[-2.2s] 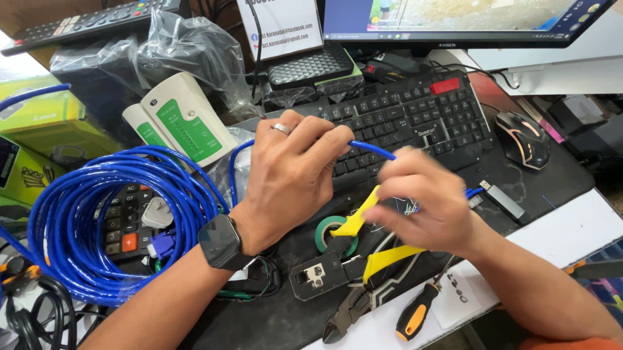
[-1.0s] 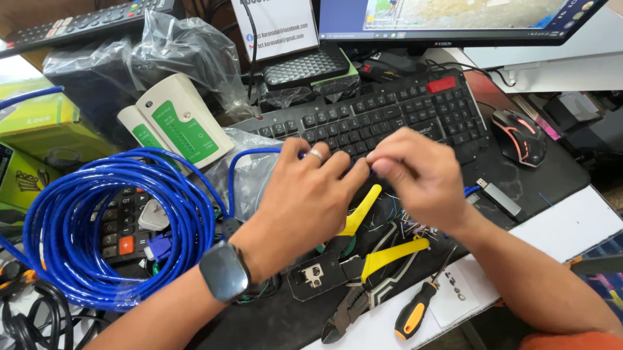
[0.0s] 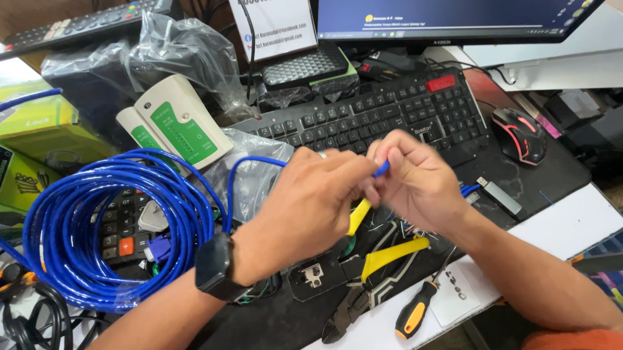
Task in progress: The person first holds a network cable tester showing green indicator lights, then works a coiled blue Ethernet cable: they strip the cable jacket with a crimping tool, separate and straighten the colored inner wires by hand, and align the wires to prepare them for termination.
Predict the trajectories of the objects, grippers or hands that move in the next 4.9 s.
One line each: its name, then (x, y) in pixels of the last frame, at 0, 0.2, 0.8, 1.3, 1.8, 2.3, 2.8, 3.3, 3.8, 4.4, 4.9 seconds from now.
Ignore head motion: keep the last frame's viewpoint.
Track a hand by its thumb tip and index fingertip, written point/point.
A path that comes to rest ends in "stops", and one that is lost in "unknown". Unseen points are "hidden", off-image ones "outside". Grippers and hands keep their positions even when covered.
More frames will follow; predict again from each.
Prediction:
blue Ethernet cable: (253, 158) (249, 155) (252, 174) (252, 169) (252, 162) (264, 172) (265, 168) (264, 168) (266, 172) (264, 168) (275, 172)
left hand: (352, 191)/(376, 173) (345, 184)/(351, 177) (389, 255)/(353, 233) (383, 231)/(345, 214) (364, 201)/(354, 190) (380, 210)/(368, 204) (380, 205)/(368, 201) (372, 207)/(370, 196) (381, 223)/(378, 219) (378, 206)/(372, 202) (409, 251)/(375, 230)
right hand: (392, 154)/(382, 164) (377, 165)/(368, 157) (368, 230)/(387, 228) (362, 208)/(391, 207) (427, 129)/(425, 122) (444, 135)/(439, 133) (419, 165)/(417, 154) (394, 206)/(396, 190) (396, 205)/(405, 217) (395, 205)/(387, 189) (388, 232)/(406, 226)

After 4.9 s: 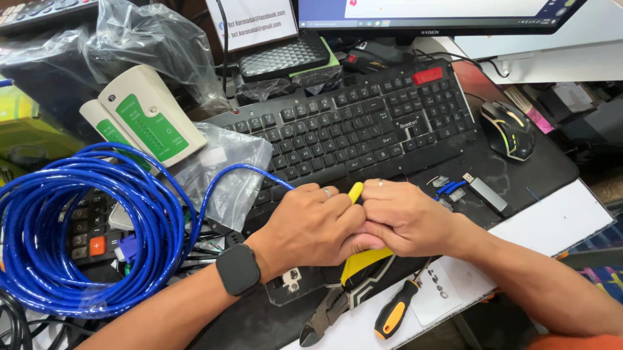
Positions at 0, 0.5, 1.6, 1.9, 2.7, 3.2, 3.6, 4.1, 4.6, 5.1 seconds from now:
blue Ethernet cable: (242, 166) (233, 166) stops
left hand: (380, 247)/(346, 226) (377, 237)/(343, 210) (361, 211)/(350, 199) (361, 211)/(352, 196) (361, 211)/(351, 198) (359, 211)/(351, 199) stops
right hand: (361, 228)/(379, 222) (355, 215)/(398, 204) (449, 124)/(430, 113) (448, 133)/(427, 127) (424, 137)/(415, 129) (420, 142)/(412, 128) (418, 141)/(408, 124) stops

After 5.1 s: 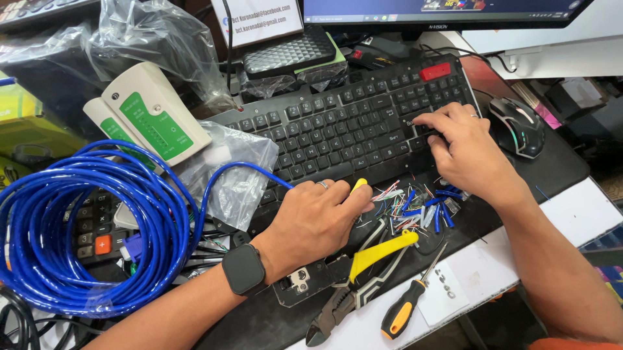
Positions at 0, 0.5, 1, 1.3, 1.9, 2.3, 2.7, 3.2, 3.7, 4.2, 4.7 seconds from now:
left hand: (370, 210)/(363, 195) (365, 206)/(361, 189) (352, 209)/(381, 161) (353, 209)/(383, 162) (351, 210)/(372, 204) (364, 210)/(378, 213) (363, 213)/(379, 214) (351, 207)/(372, 179) (361, 210)/(377, 204) (352, 209)/(377, 177) (360, 204)/(361, 187)
right hand: (433, 140)/(417, 122) (429, 135)/(418, 119) (405, 191)/(394, 167) (409, 200)/(397, 176) (400, 190)/(388, 160) (397, 201)/(388, 169) (392, 206)/(371, 172) (407, 183)/(401, 154) (400, 192)/(400, 170) (399, 189)/(402, 172) (399, 191)/(406, 175)

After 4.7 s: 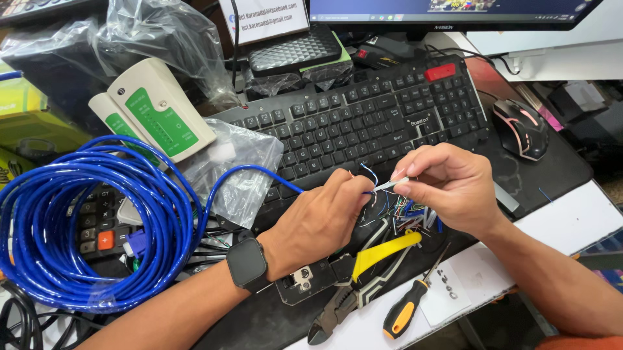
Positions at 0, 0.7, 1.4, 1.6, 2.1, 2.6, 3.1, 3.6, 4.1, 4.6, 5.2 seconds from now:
blue Ethernet cable: (248, 167) (246, 167) (247, 162) (245, 163) (245, 164) (249, 168) (250, 170) (252, 173) (244, 170) (230, 167) (232, 170)
yellow-handled crimping tool: (342, 265) (342, 265) (342, 265) (342, 265) (342, 265) (342, 265) (342, 265) (342, 265) (342, 265) (342, 273) (346, 248)
left hand: (365, 202)/(366, 185) (355, 209)/(362, 197) (377, 216)/(359, 196) (367, 205)/(358, 188) (364, 199)/(354, 190) (359, 199)/(350, 193) (375, 215)/(355, 211) (374, 225)/(368, 214) (356, 184)/(346, 178) (360, 179)/(349, 164) (355, 173)/(354, 158)
right hand: (404, 190)/(411, 174) (398, 196)/(404, 171) (397, 201)/(394, 179) (399, 195)/(400, 170) (395, 183)/(410, 174) (377, 207)/(382, 196) (397, 192)/(384, 181) (379, 204)/(384, 202) (390, 243)/(394, 217) (374, 291)/(343, 239) (367, 273)/(352, 219)

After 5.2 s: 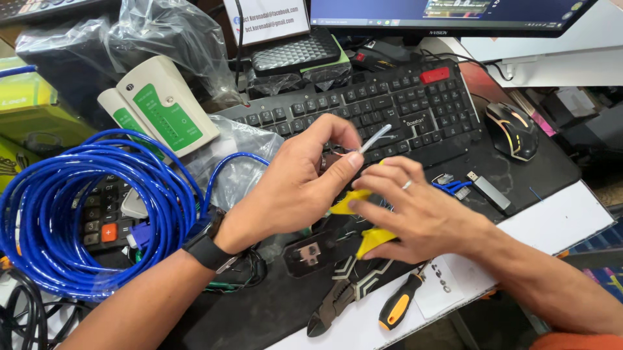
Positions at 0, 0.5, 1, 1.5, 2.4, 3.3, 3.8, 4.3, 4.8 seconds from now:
blue Ethernet cable: (242, 155) (243, 158) (251, 156) (248, 158) (246, 159) (254, 167) (253, 168) (251, 166) (241, 156)
yellow-handled crimping tool: (347, 234) (402, 208) (364, 218) (365, 209) (360, 212) (367, 226) (382, 201) (433, 151) (420, 172)
left hand: (356, 158)/(355, 146) (360, 184)/(368, 176) (364, 202)/(359, 185) (364, 227)/(356, 189) (360, 224)/(355, 188) (363, 208)/(360, 199) (362, 207)/(358, 198) (368, 203)/(360, 190) (355, 184)/(337, 146)
right hand: (366, 257)/(353, 205) (395, 225)/(447, 158) (373, 240)/(397, 167) (373, 236)/(392, 167) (369, 229)/(393, 169) (377, 230)/(393, 178) (384, 225)/(408, 169) (429, 205)/(428, 132) (438, 223)/(405, 148)

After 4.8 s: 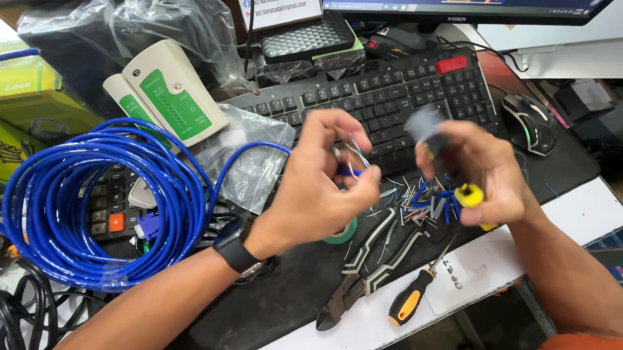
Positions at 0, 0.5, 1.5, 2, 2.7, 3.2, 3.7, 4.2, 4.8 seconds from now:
blue Ethernet cable: (258, 144) (257, 145) (268, 164) (267, 152) (273, 166) (272, 169) (272, 169) (272, 164) (338, 162)
yellow-handled crimping tool: (448, 163) (380, 221) (389, 227) stops
left hand: (377, 175)/(358, 135) (348, 170)/(350, 152) (378, 200)/(378, 176) (379, 188)/(376, 174) (373, 196)/(394, 177) (369, 180)/(377, 157) (376, 185)/(387, 164) (378, 203)/(403, 183) (329, 182)/(351, 124)
right hand: (461, 216)/(427, 138) (410, 250)/(378, 191) (413, 189)/(418, 186) (419, 184)/(423, 184) (432, 170)/(419, 170) (414, 203)/(386, 186) (418, 174)/(407, 175) (437, 169)/(418, 170) (451, 144)/(439, 152)

